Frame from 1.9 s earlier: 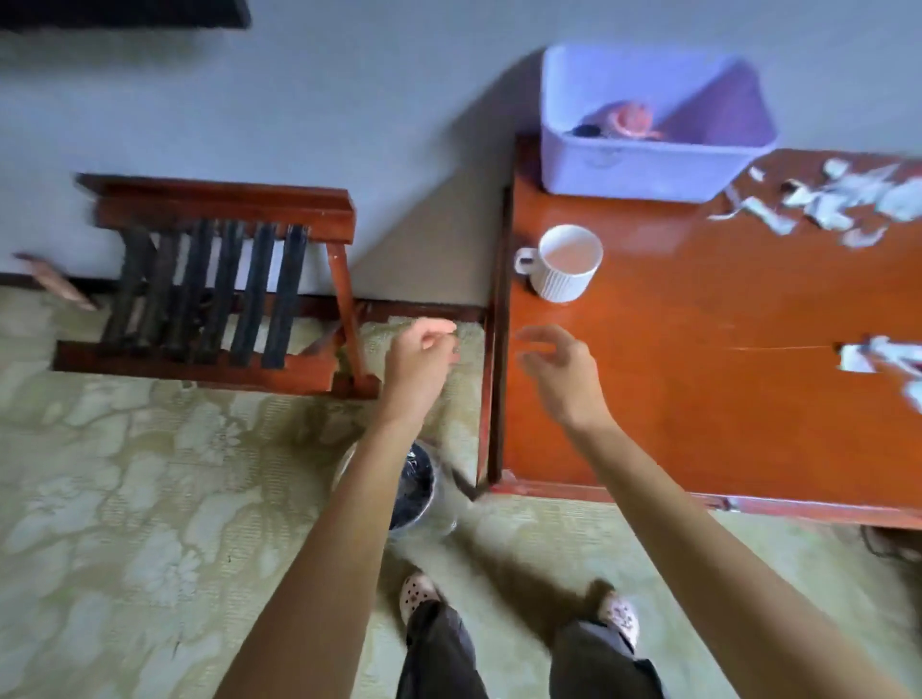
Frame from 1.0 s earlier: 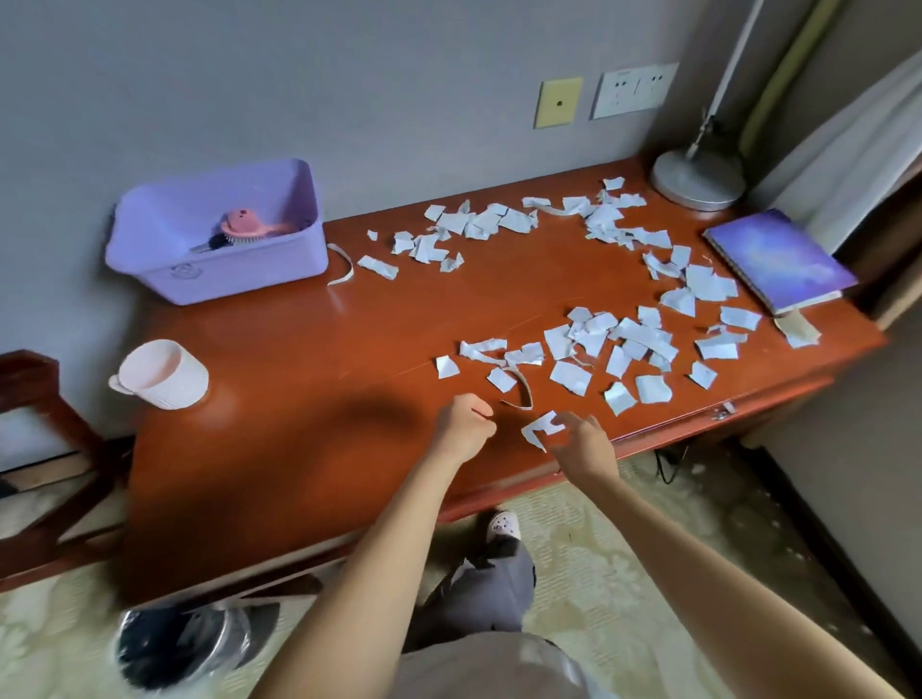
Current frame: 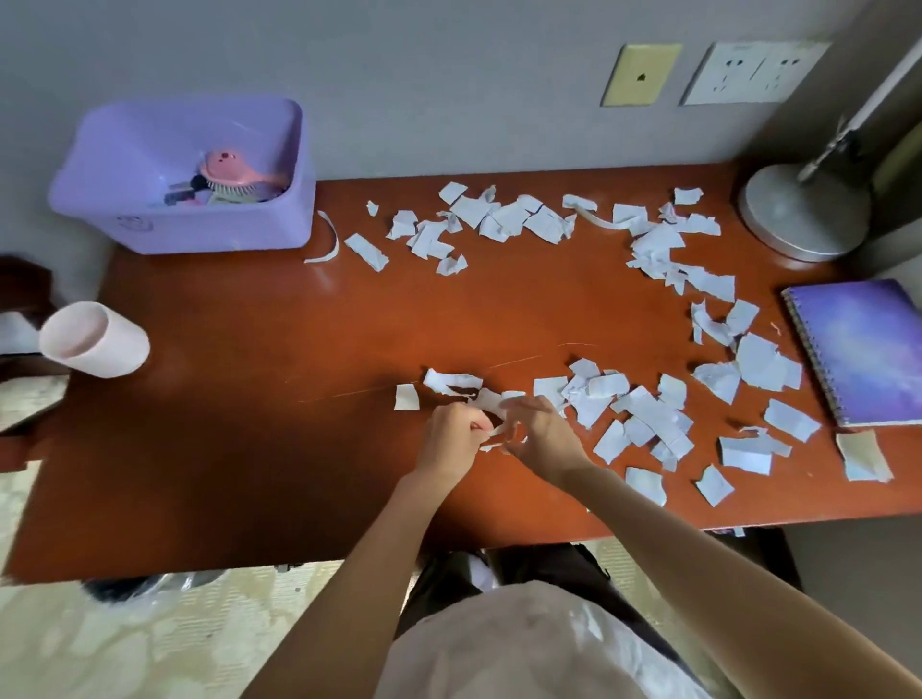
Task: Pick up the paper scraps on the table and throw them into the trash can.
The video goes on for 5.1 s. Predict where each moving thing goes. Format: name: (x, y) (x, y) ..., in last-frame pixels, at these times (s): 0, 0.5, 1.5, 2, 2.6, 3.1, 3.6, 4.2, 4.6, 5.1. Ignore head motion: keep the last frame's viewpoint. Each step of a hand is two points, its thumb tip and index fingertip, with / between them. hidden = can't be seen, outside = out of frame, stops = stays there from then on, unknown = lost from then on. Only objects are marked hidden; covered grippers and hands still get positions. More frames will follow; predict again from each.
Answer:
bunch of white paper scraps: (451, 382) (451, 382) (453, 385) (437, 388) (426, 393) (505, 420) (512, 424) (309, 410) outside outside
bunch of white paper scraps: (500, 432) (507, 415) (502, 401) (491, 397) (523, 349) (577, 360) (586, 373) (384, 377) outside outside
left hand: (480, 426)/(486, 428) (489, 411)/(495, 410) (452, 392)/(424, 355) (428, 393)/(421, 392) (422, 401)/(414, 394) (515, 413)/(496, 399) (514, 426)/(499, 414) (304, 408)/(277, 406) outside outside
right hand: (504, 445)/(509, 438) (509, 417)/(499, 407) (511, 405)/(512, 384) (499, 397)/(498, 389) (519, 361)/(530, 363) (570, 363)/(580, 356) (580, 372)/(587, 364) (389, 367)/(391, 374) (15, 484)/(10, 495) outside

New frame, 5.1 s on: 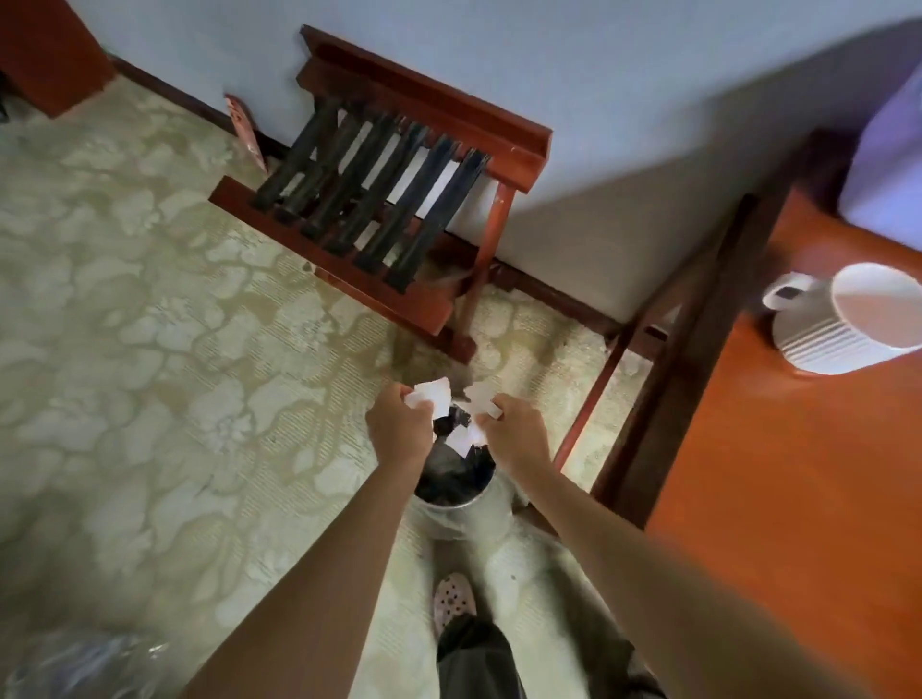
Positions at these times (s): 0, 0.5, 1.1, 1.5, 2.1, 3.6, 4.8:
bunch of white paper scraps: (431, 396) (425, 445) hidden hidden hidden hidden hidden
bunch of white paper scraps: (473, 418) (450, 455) hidden hidden hidden hidden hidden
left hand: (423, 399)/(414, 395) (409, 442)/(411, 445) (411, 438)/(415, 427) (474, 350)/(486, 340) outside outside outside
right hand: (482, 407)/(484, 403) (456, 451)/(457, 456) (471, 458)/(471, 447) (534, 367)/(528, 361) unknown

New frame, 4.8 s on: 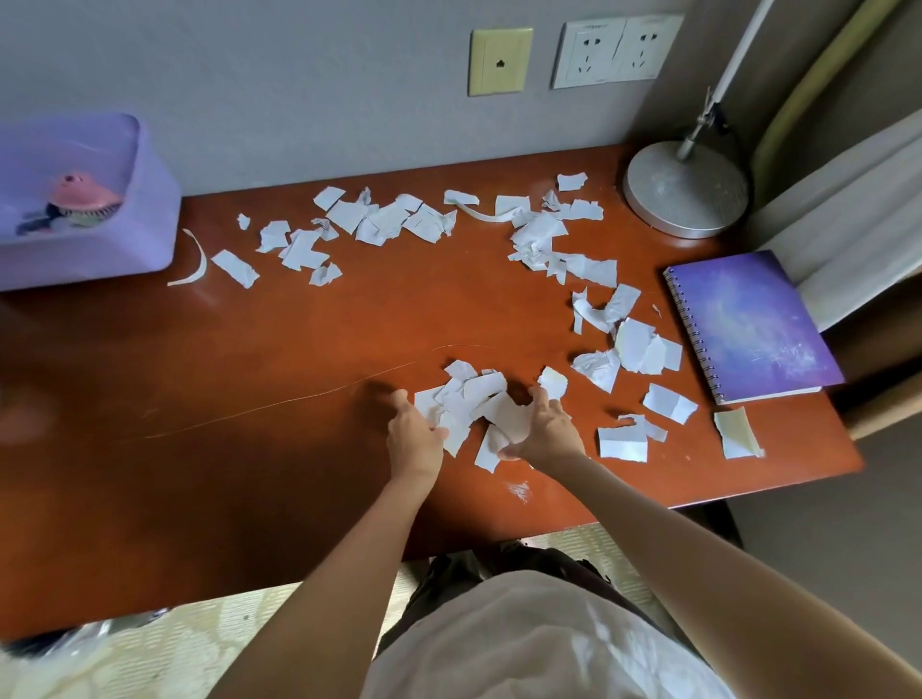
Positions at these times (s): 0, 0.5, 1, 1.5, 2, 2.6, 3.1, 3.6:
bunch of white paper scraps: (449, 406) (451, 398) (462, 398) (436, 393) (416, 402) (422, 386) (319, 394) outside
bunch of white paper scraps: (507, 417) (521, 396) (546, 367) (494, 377) (496, 372) (503, 359) (395, 362) outside
left hand: (441, 429)/(406, 397) (437, 414)/(422, 406) (451, 407)/(429, 387) (414, 395)/(406, 393) (387, 396)/(389, 394) (390, 388)/(383, 380) (287, 416)/(266, 411) outside
right hand: (498, 449)/(530, 387) (522, 403)/(534, 396) (532, 393)/(557, 365) (499, 389)/(507, 360) (500, 385)/(507, 365) (489, 365)/(501, 359) (391, 370)/(393, 361) outside

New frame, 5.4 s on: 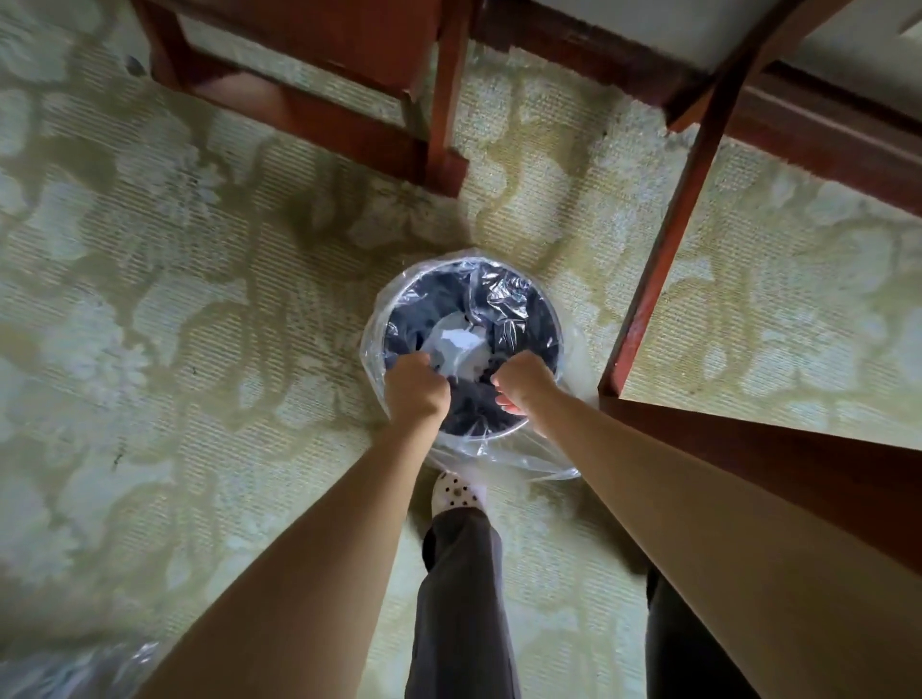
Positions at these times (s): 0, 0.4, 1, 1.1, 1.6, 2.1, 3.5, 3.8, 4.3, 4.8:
left hand: (428, 369)/(427, 361) (451, 277)/(456, 268) unknown
right hand: (497, 380)/(498, 379) (576, 319)/(555, 316) unknown

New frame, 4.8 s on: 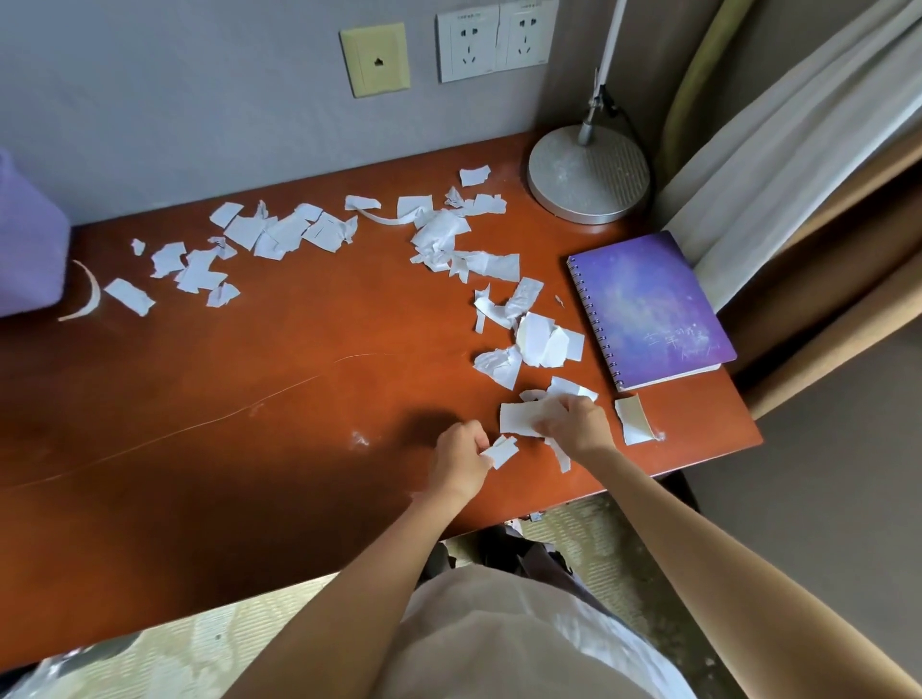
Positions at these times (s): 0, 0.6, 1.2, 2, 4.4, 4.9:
bunch of white paper scraps: (500, 451) (506, 365) (494, 361) (191, 452) hidden hidden
bunch of white paper scraps: (532, 419) (561, 398) (542, 382) (282, 421) hidden hidden
left hand: (486, 449)/(483, 444) (496, 376)/(481, 329) (485, 368)/(485, 374) (185, 468)/(176, 464) outside outside
right hand: (544, 417)/(531, 409) (581, 401)/(589, 392) (558, 384)/(567, 392) (285, 415)/(281, 423) outside outside

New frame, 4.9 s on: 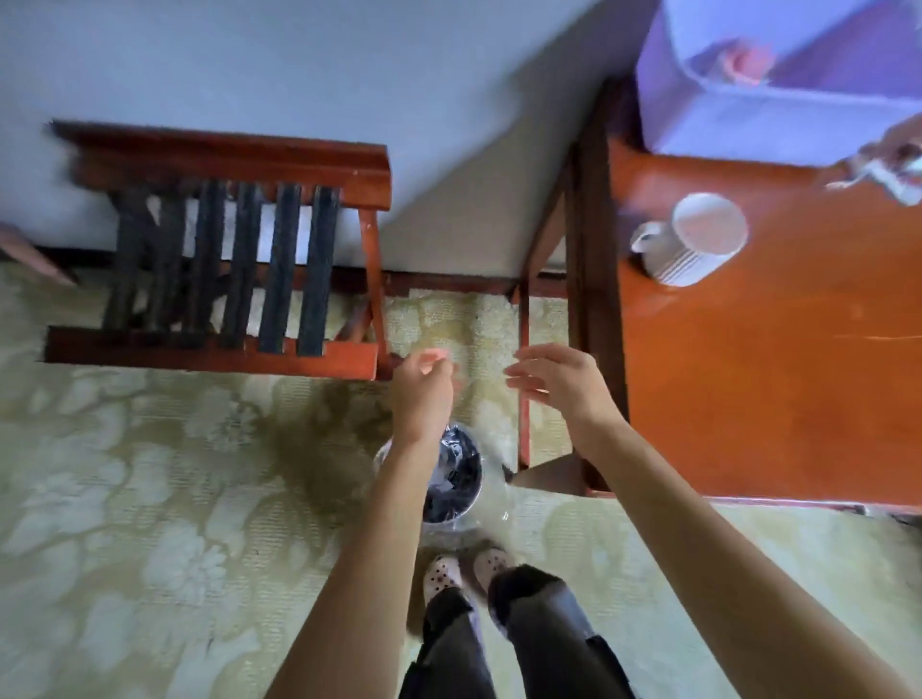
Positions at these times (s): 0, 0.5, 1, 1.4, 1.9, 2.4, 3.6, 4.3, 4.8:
curved paper strip with scraps: (849, 162) (849, 162) (849, 162) (849, 162) (845, 150) (873, 173) (884, 173) (882, 208) (884, 204)
left hand: (444, 364)/(456, 354) outside outside outside outside/(920, 149) outside outside outside outside
right hand: (524, 366)/(509, 356) outside outside outside outside outside outside outside outside

